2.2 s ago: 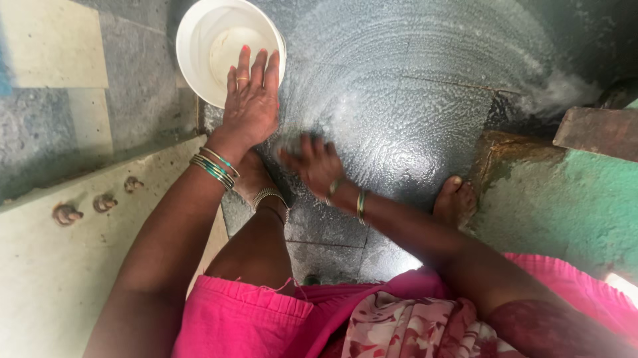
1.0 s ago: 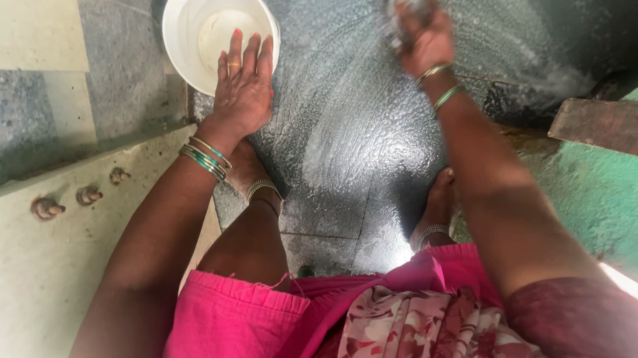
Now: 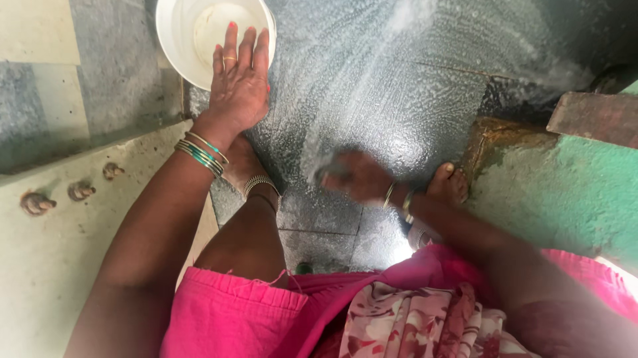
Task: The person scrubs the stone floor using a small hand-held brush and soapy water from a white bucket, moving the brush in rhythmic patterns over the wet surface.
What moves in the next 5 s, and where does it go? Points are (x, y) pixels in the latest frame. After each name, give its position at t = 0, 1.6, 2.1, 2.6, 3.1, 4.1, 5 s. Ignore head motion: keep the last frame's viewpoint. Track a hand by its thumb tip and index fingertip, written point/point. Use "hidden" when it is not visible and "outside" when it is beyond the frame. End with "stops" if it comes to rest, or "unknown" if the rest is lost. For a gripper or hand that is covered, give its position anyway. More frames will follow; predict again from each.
small oval scrub brush: (334, 173) outside (442, 52) (294, 122) (478, 38) (524, 57) (551, 32)
right hand: (330, 183)/(329, 170) outside (427, 56)/(421, 56) (290, 114)/(294, 114) (442, 44)/(473, 23) (508, 44)/(534, 43) (502, 43)/(515, 29)

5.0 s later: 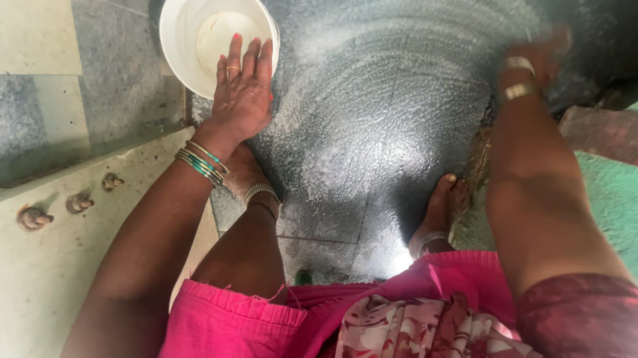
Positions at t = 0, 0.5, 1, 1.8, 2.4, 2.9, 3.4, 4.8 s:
small oval scrub brush: (553, 45) (308, 58) (512, 77) (473, 34) (326, 138) (358, 108) (354, 15) (349, 142)
right hand: (505, 54)/(518, 40) (314, 84)/(295, 52) (483, 82)/(517, 63) (442, 49)/(460, 36) (323, 151)/(337, 126) (370, 91)/(349, 86) (359, 43)/(345, 5) (353, 148)/(365, 118)

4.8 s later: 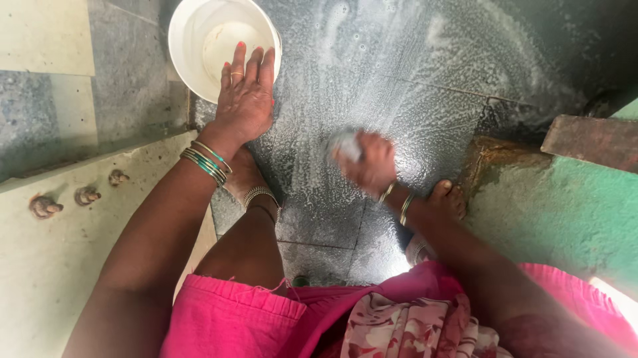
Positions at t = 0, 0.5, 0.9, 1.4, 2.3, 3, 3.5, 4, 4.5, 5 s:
small oval scrub brush: (348, 148) (334, 162) (321, 176) (452, 56) (422, 14) (489, 83) (329, 104) (383, 118) (493, 107) (353, 171)
right hand: (352, 154)/(364, 125) (403, 8)/outside (327, 178)/(315, 153) (409, 55)/(426, 47) (395, 20)/outside (459, 92)/(496, 76) (324, 121)/(330, 92) (374, 125)/(380, 124) (460, 112)/(495, 99) (347, 153)/(364, 126)

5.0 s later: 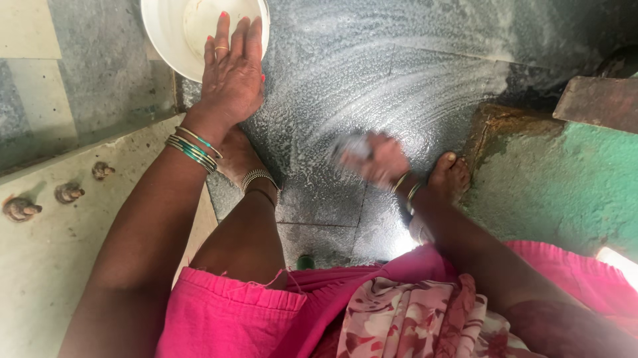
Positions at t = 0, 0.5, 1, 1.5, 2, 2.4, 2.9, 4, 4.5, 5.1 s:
small oval scrub brush: (351, 150) (371, 94) (402, 6) (325, 169) (318, 162) (313, 156) (309, 51) (347, 20) (507, 43) (459, 14)
right hand: (344, 132)/(361, 101) (359, 104)/(358, 79) (382, 27)/outside (333, 171)/(309, 162) (349, 10)/outside (322, 164)/(297, 166) (325, 86)/(308, 60) (334, 32)/(357, 30) (471, 46)/(511, 22) outside

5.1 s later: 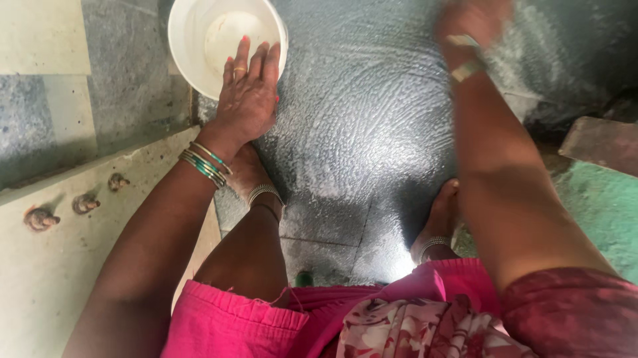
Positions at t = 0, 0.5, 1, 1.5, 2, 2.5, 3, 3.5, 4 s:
small oval scrub brush: (469, 50) (435, 28) (454, 32) (362, 119) (498, 65) (299, 123) (496, 27) (334, 21) (340, 121)
right hand: (463, 19)/outside (417, 30)/(441, 22) (433, 50)/(446, 15) (379, 120)/(377, 110) (457, 61)/(450, 63) (297, 126)/(301, 115) (468, 39)/(479, 41) (327, 50)/(317, 14) (349, 128)/(347, 122)

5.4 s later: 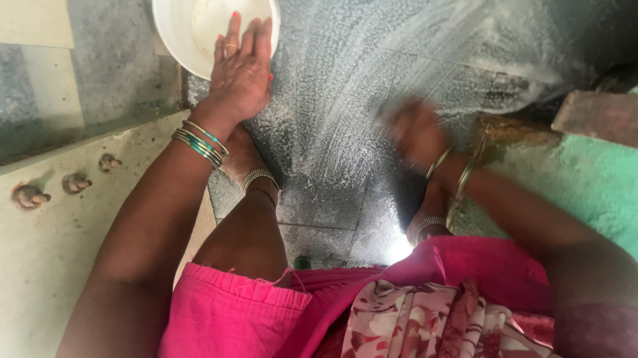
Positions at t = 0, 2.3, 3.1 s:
small oval scrub brush: (401, 117) hidden (317, 41)
right hand: (395, 117)/(394, 108) (402, 7)/(409, 14) (307, 48)/(330, 26)

